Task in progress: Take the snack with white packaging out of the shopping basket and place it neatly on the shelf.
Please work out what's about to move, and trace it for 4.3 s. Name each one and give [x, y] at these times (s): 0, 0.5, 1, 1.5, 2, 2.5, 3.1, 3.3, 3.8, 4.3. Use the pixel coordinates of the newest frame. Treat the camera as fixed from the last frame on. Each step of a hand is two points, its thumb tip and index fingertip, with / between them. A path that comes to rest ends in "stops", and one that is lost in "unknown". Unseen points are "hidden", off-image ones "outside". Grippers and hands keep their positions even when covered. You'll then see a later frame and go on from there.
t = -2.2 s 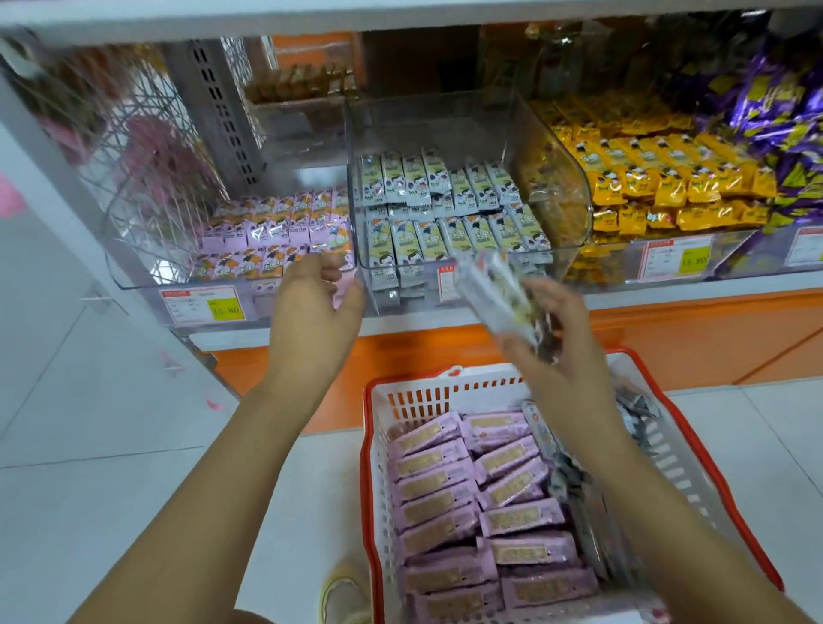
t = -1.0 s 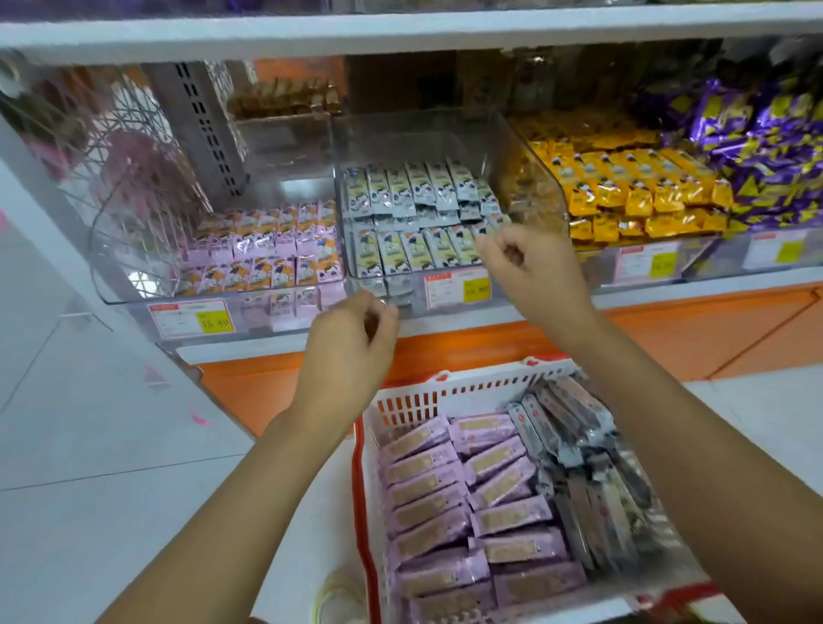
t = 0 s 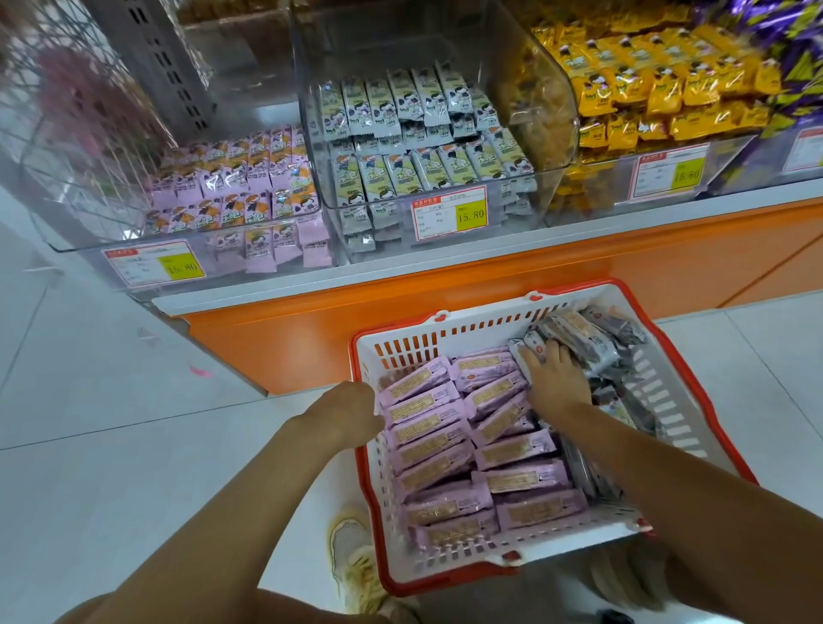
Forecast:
white snack packs, bunch 2: [527, 351] [501, 399] [475, 394] [471, 336] [445, 139] [447, 59] [483, 102] [505, 124] [517, 144] [517, 144]
left hand: [381, 412]/[364, 423] [455, 399]/[436, 416] [467, 373]/[464, 368] [450, 301]/[454, 306] [417, 112]/[416, 133] [400, 188]/[397, 181] [397, 195]/[398, 181] [403, 200]/[399, 180] [420, 266]/[421, 261] [393, 438]/[389, 434]
right hand: [537, 385]/[526, 344] [516, 399]/[481, 392] [494, 383]/[483, 385] [479, 377]/[488, 300] [446, 189]/[467, 93] [446, 39]/[478, 45] [488, 119]/[506, 69] [525, 137]/[515, 109] [531, 170]/[546, 193] [578, 360]/[562, 318]

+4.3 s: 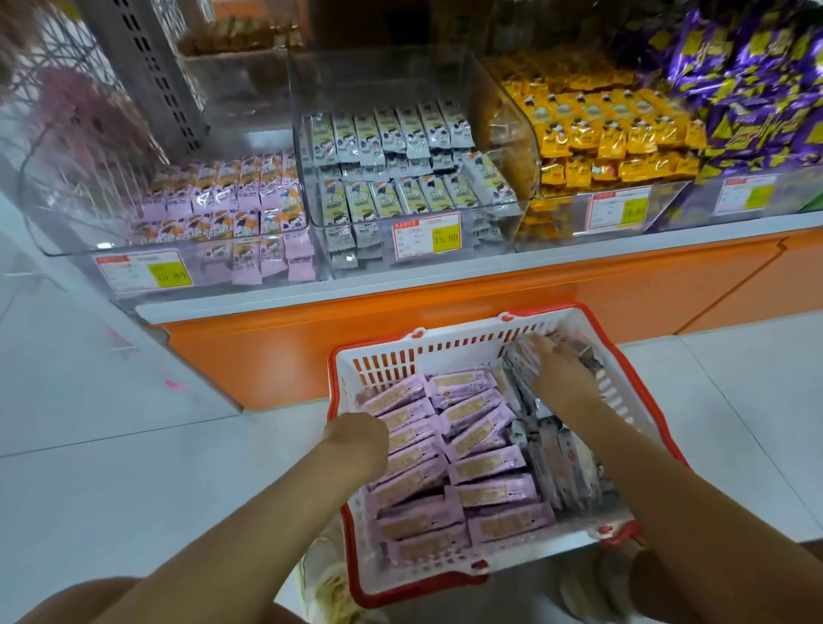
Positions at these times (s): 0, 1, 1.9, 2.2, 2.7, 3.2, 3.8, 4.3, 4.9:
white snack packs, bunch 3: [525, 360] [470, 391] [439, 326] [425, 212] [424, 172] [438, 174] [463, 179] stops
white snack packs, bunch 4: hidden hidden hidden hidden hidden hidden hidden [540, 353] [485, 370]
left hand: [369, 450]/[365, 446] [454, 376]/[433, 358] [441, 328]/[423, 326] [404, 205]/[409, 223] [369, 224]/[374, 213] [369, 238]/[376, 224] [393, 382]/[389, 400] [375, 426]/[367, 428] [460, 373]/[455, 384]
right hand: [546, 377]/[531, 338] [476, 385]/[466, 380] [426, 363]/[450, 302] [426, 245]/[444, 172] [420, 190]/[446, 143] [439, 201]/[473, 148] [550, 343]/[556, 323] [539, 362]/[572, 332] [478, 387]/[487, 353]

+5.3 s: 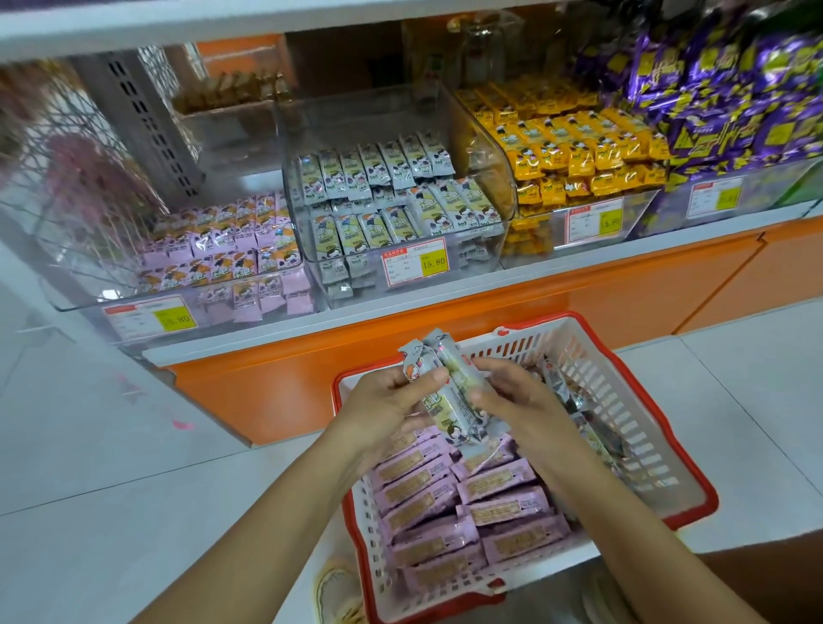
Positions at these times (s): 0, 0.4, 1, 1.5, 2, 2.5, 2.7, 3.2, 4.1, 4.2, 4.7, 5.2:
white snack packs, bunch 4: [449, 389] [429, 365] [383, 189] [380, 211] [398, 217] stops
white snack packs, bunch 5: hidden hidden hidden hidden hidden [520, 390] [516, 390] [511, 384] [448, 399] [449, 402] [444, 370] [411, 348]
left hand: [453, 374]/[443, 391] [439, 356]/[436, 355] [319, 260]/[288, 222] [317, 282]/[291, 236] [376, 337]/[387, 342] [407, 458]/[379, 467] [396, 452]/[376, 451] [387, 461]/[371, 472] [445, 389]/[431, 387] [450, 389]/[431, 387] [390, 360]/[415, 337] [374, 345]/[405, 326]
right hand: [468, 391]/[465, 365] [446, 376]/[440, 334] [374, 212]/[405, 159] [365, 220]/[396, 188] [463, 255]/[473, 269] [525, 406]/[538, 387] [513, 412]/[542, 389] [500, 404]/[526, 374] [466, 390]/[447, 372] [467, 382]/[449, 360] [487, 364]/[469, 356] [395, 390]/[421, 318]

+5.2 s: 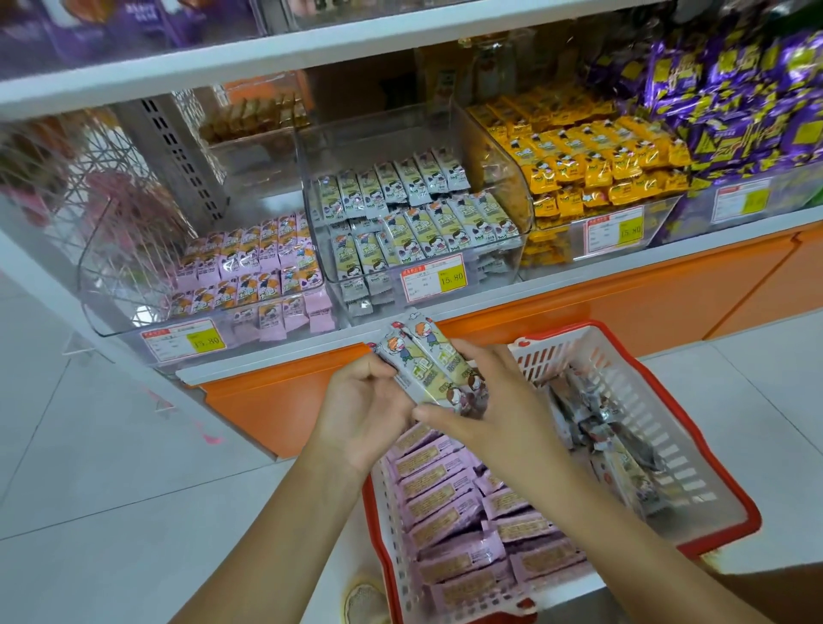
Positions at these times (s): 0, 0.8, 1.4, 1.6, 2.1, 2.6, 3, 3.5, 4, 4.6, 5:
white snack packs, bunch 5: [432, 365] [358, 223] [355, 249] stops
white snack packs, bunch 6: hidden hidden hidden hidden [594, 465] [581, 469] [527, 464] [490, 419] [494, 416] [447, 319] [414, 230]
left hand: [395, 363]/[425, 343] [324, 293]/[316, 258] [347, 325]/[367, 326] [417, 393]/[407, 423] [405, 502]/[400, 508] [413, 505]/[404, 507] [510, 462]/[498, 437] [465, 392]/[474, 389] [449, 361]/[483, 386] [426, 294]/[459, 288] [403, 235]/[419, 233]
right hand: [418, 408]/[441, 336] [337, 236]/[350, 217] [414, 293]/[411, 289] [543, 356]/[550, 372] [584, 471]/[592, 436] [584, 476]/[581, 449] [514, 437]/[524, 407] [506, 387]/[513, 365] [549, 404]/[533, 372] [450, 284]/[460, 261] [401, 262]/[411, 200]

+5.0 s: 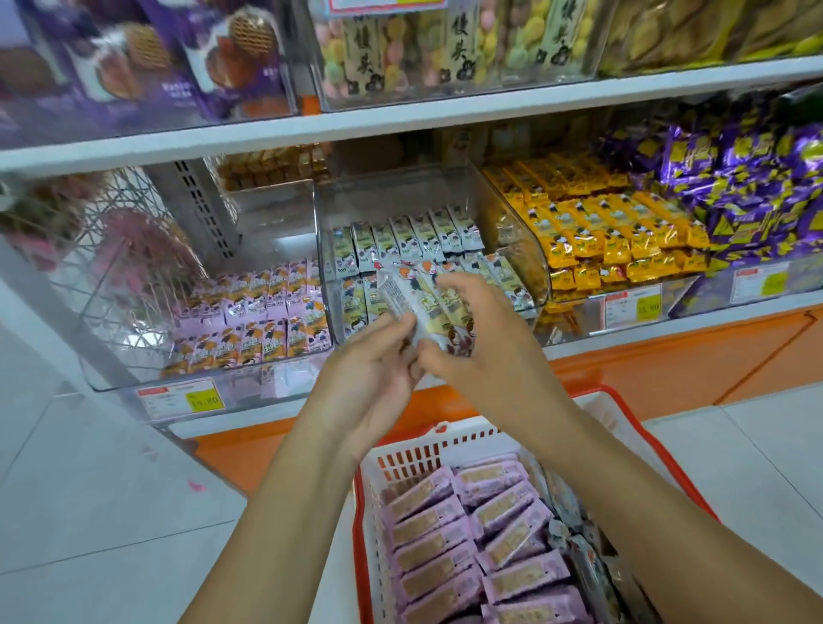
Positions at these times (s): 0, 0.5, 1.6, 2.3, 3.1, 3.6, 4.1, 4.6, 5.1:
white snack packs, bunch 6: [431, 306] [349, 228] stops
white snack packs, bunch 7: hidden hidden hidden hidden hidden [612, 564] [587, 555] [581, 545] [491, 306]
left hand: [420, 313]/[435, 307] [329, 306]/[318, 279] [344, 317]/[337, 285] [332, 344]/[321, 312] [419, 565]/[404, 576] [410, 585]/[399, 586] [403, 587]/[399, 591] [428, 537]/[418, 551] [335, 306]/[323, 272]
right hand: [416, 341]/[430, 276] [343, 230]/[360, 221] [455, 266]/[493, 272] [463, 271]/[498, 262] [624, 527]/[633, 510] [630, 581]/[642, 575] [606, 581]/[631, 537] [605, 576]/[606, 559] [472, 313]/[510, 332]

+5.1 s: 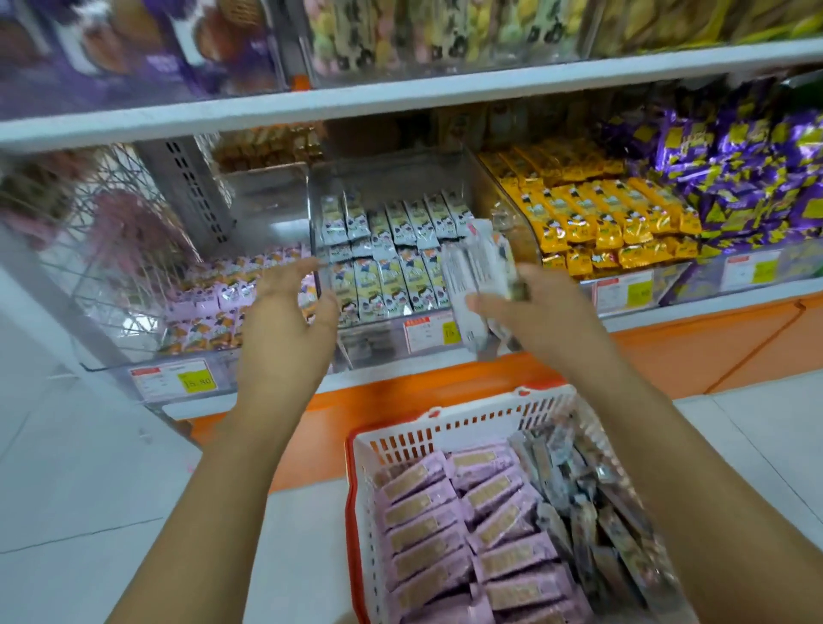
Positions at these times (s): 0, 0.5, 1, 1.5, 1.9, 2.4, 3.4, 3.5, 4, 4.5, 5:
white snack packs, bunch 7: [482, 289] [379, 204] [382, 212] stops
white snack packs, bunch 8: hidden hidden hidden hidden hidden hidden [556, 500] [559, 500] [564, 500] [448, 493] [468, 468]
left hand: [327, 288]/[315, 254] [339, 287]/[324, 254] [341, 286]/[329, 255] [345, 284]/[332, 252] [343, 284]/[331, 255] [430, 389]/[436, 397] [397, 527]/[387, 532] [397, 529]/[386, 535] [404, 539]/[386, 549] [460, 456]/[451, 487] [449, 428]/[466, 435]
right hand: [463, 296]/[501, 315] [366, 188]/[392, 214] [384, 200]/[397, 178] [383, 259]/[383, 193] [380, 247]/[384, 194] [474, 318]/[507, 340] [536, 487]/[577, 488] [542, 491]/[573, 492] [547, 481]/[571, 487] [450, 522]/[470, 505] [483, 378]/[500, 402]

